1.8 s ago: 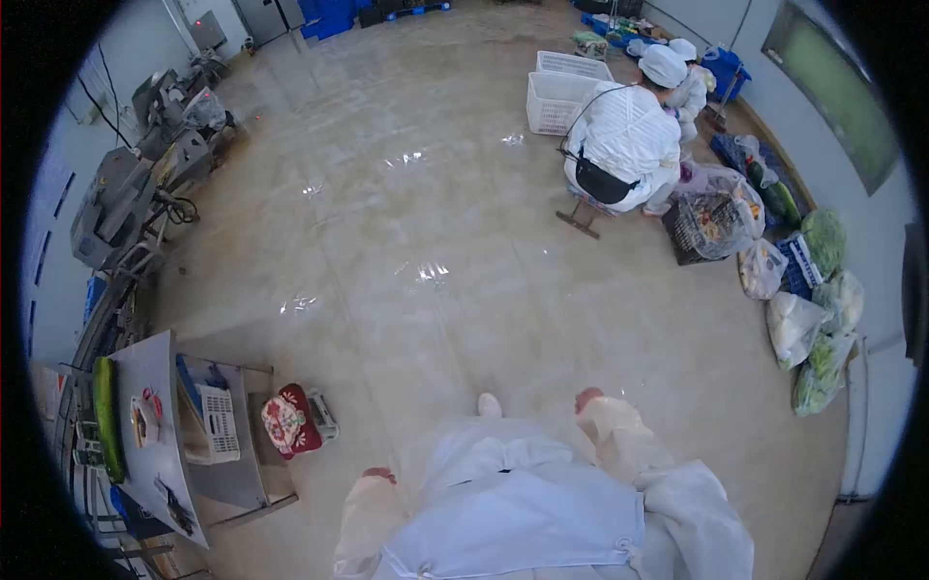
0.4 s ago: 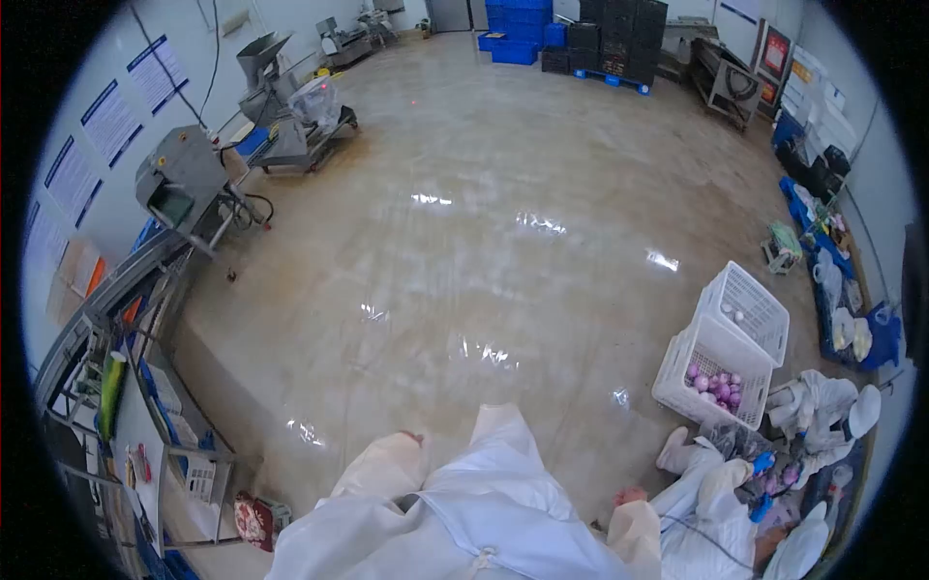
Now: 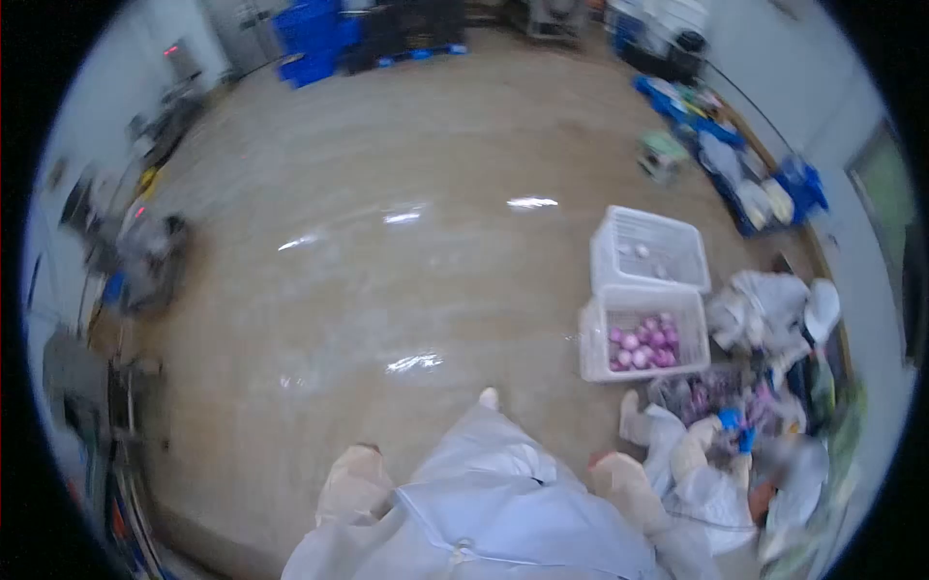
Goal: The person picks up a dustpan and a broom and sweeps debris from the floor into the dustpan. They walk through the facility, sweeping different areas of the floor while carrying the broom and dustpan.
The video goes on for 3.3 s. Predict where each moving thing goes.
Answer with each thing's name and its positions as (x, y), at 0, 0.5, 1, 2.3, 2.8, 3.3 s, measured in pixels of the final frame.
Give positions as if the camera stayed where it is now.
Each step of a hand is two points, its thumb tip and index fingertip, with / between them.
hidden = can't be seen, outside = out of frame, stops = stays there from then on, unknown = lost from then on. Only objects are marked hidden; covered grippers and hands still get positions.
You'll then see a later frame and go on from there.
left hand: (378, 443)/(376, 446) (469, 257)/(465, 260) (453, 233)/(452, 235) (615, 110)/(614, 110) (673, 106)/(671, 106) (695, 122)/(693, 122)
right hand: (589, 468)/(593, 467) (588, 380)/(592, 382) (603, 235)/(601, 242) (685, 164)/(683, 167) (719, 178)/(716, 179) (738, 183)/(736, 184)

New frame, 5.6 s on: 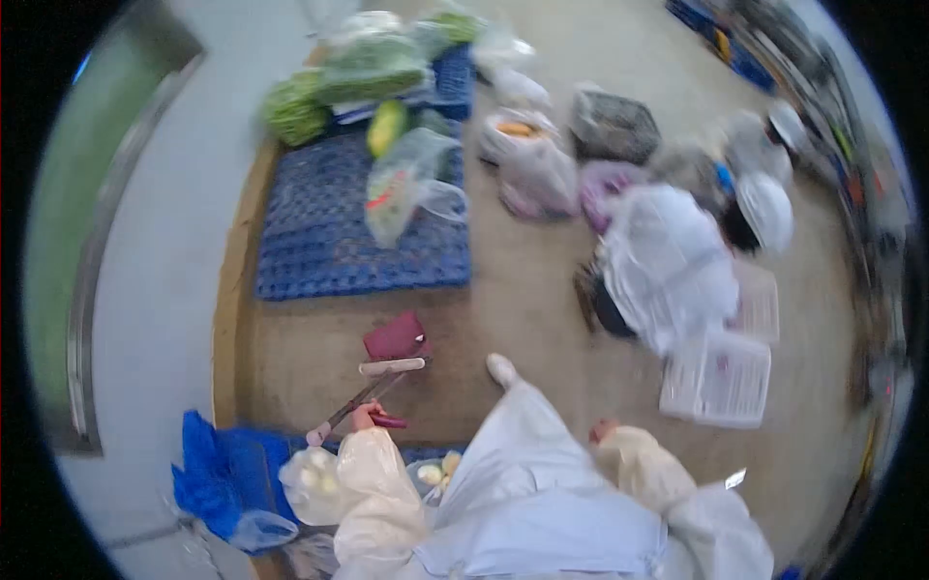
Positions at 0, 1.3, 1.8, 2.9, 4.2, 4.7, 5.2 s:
pink long-handled dustpan: (395, 339) (670, 506) (706, 522) (808, 386) (800, 239) (777, 187) (760, 141)
pale pink broom with metal handle: (369, 393) (660, 526) (745, 568) (801, 466) hidden (823, 208) (804, 197)
left hand: (372, 402)/(371, 402) (732, 558)/(735, 550) (801, 508)/(799, 503) (855, 401)/(854, 395) (855, 247)/(854, 246) (829, 181)/(827, 178) (805, 130)/(805, 129)
right hand: (595, 439)/(595, 438) (718, 532)/(714, 535) (774, 556)/(770, 559) (808, 477)/(807, 480) (847, 293)/(848, 293) (843, 212)/(844, 214) (817, 180)/(819, 183)

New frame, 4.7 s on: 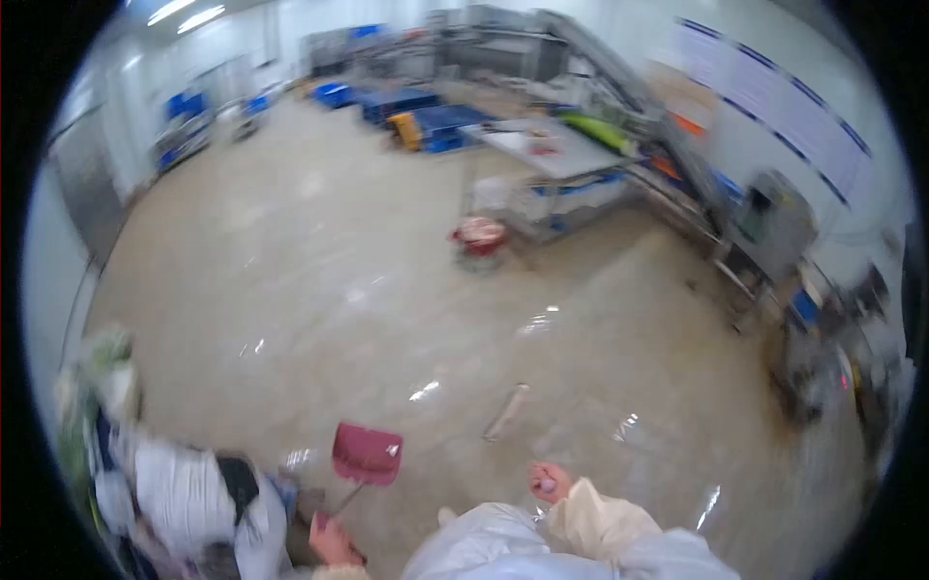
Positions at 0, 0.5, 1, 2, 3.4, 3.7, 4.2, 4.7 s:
pink long-handled dustpan: (366, 455) (331, 291) (295, 228) (277, 150) (230, 136) (221, 139) (213, 134) (205, 131)
pale pink broom with metal handle: (512, 418) (469, 359) (389, 268) (345, 178) (272, 147) (269, 152) (250, 144) (235, 139)
left hand: (335, 519)/(327, 512) (285, 341)/(282, 341) (273, 254)/(269, 254) (263, 160)/(261, 160) (224, 139)/(222, 140) (216, 141)/(215, 142) (207, 138)/(206, 138) (200, 134)/(200, 134)
right hand: (536, 462)/(543, 469) (467, 364)/(475, 366) (396, 259)/(398, 258) (350, 172)/(350, 170) (277, 141)/(277, 140) (272, 149)/(272, 147) (262, 141)/(261, 140) (239, 135)/(239, 134)

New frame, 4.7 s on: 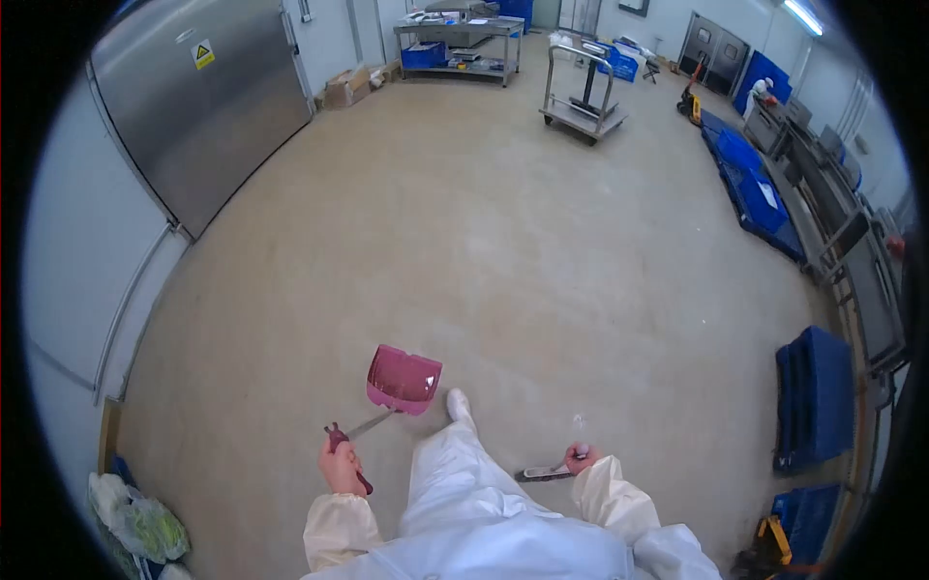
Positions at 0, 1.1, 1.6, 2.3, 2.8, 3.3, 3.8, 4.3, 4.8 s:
pink long-handled dustpan: (402, 383) (457, 176) (466, 140) (475, 99) (476, 90) (480, 76) (487, 71) (495, 72) (506, 72)
pale pink broom with metal handle: (550, 471) (551, 208) (540, 149) (529, 101) (523, 78) (518, 60) (514, 46) (533, 44) (550, 53)
left hand: (351, 445)/(345, 445) (449, 108)/(446, 108) (466, 73)/(464, 73) (474, 46)/(473, 46) (475, 39)/(474, 40) (479, 30)/(477, 31) (485, 28)/(484, 28) (494, 30)/(493, 31) (506, 32)/(505, 33)
right hand: (579, 444)/(583, 448) (568, 197)/(570, 196) (567, 150)/(570, 150) (531, 100)/(532, 99) (526, 75)/(526, 76) (516, 62)/(517, 63) (514, 45)/(515, 47) (531, 46)/(531, 45) (544, 52)/(545, 52)

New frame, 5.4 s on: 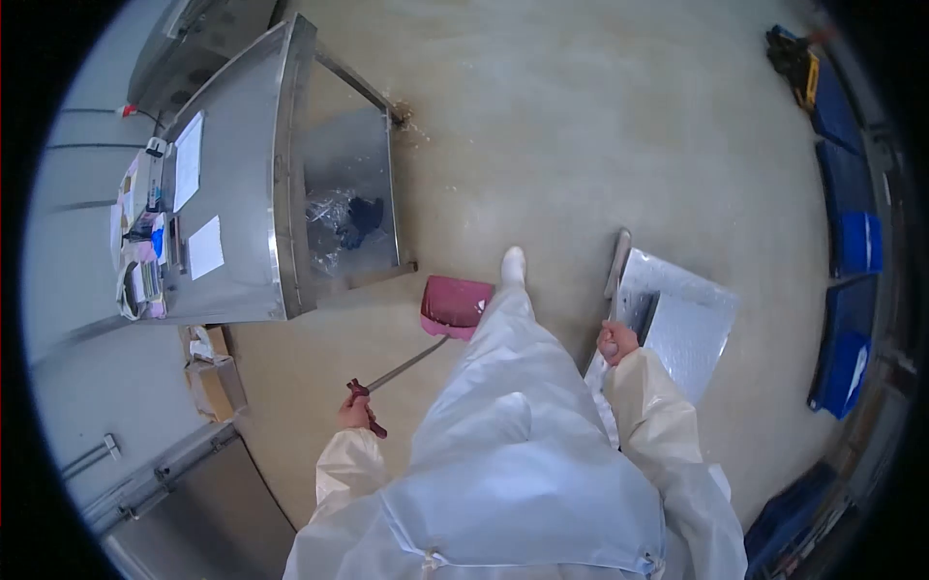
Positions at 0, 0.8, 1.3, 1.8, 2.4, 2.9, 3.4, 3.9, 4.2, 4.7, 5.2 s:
pale pink broom with metal handle: (615, 287) (580, 152) (468, 183) (426, 258) (471, 181) (391, 217) (442, 170) (386, 207) (389, 177) (441, 147) (332, 172)
left hand: (364, 398)/(363, 397) (406, 391)/(405, 393) (410, 405)/(410, 408) (429, 417)/(427, 421) (280, 291)/(257, 290) (273, 255)/(257, 245) (266, 252)/(245, 245) (267, 249)/(248, 245) (266, 250)/(247, 246) (260, 256)/(240, 249) (257, 263)/(235, 259)
right hand: (603, 321)/(605, 321) (577, 198)/(580, 199) (550, 240)/(552, 241) (485, 260)/(484, 253) (553, 218)/(551, 205) (445, 220)/(438, 212) (510, 208)/(509, 195) (424, 205)/(421, 199) (441, 181)/(441, 176) (509, 186)/(511, 180) (376, 175)/(372, 168)

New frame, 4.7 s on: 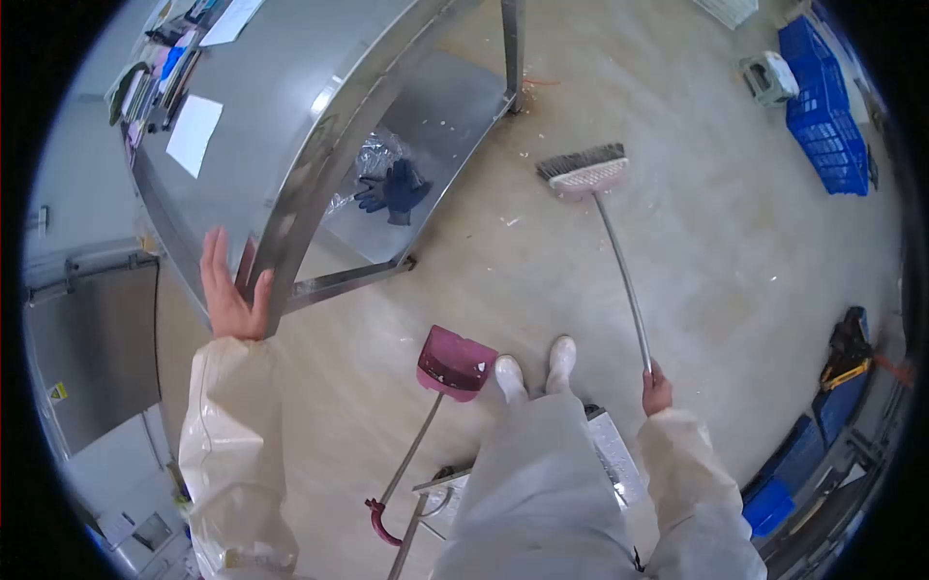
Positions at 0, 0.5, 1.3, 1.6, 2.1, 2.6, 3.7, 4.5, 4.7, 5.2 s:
pale pink broom with metal handle: (614, 244) (465, 151) (533, 213) (482, 184) (501, 199) (535, 209) (528, 241) (476, 276) (503, 251) (509, 279)
left hand: (262, 271)/(226, 230) (249, 280)/(207, 248) (246, 285)/(204, 255) (247, 286)/(204, 255) (244, 288)/(201, 258) (242, 286)/(200, 258) (240, 298)/(195, 267) (246, 287)/(203, 258) stops
right hand: (649, 372)/(653, 361) (525, 218)/(525, 200) (640, 353)/(637, 330) (558, 251)/(553, 231) (630, 311)/(622, 286) (656, 345)/(653, 318) (640, 335)/(633, 313) (624, 356)/(612, 335) (642, 312)/(632, 292) (658, 379)/(650, 354)

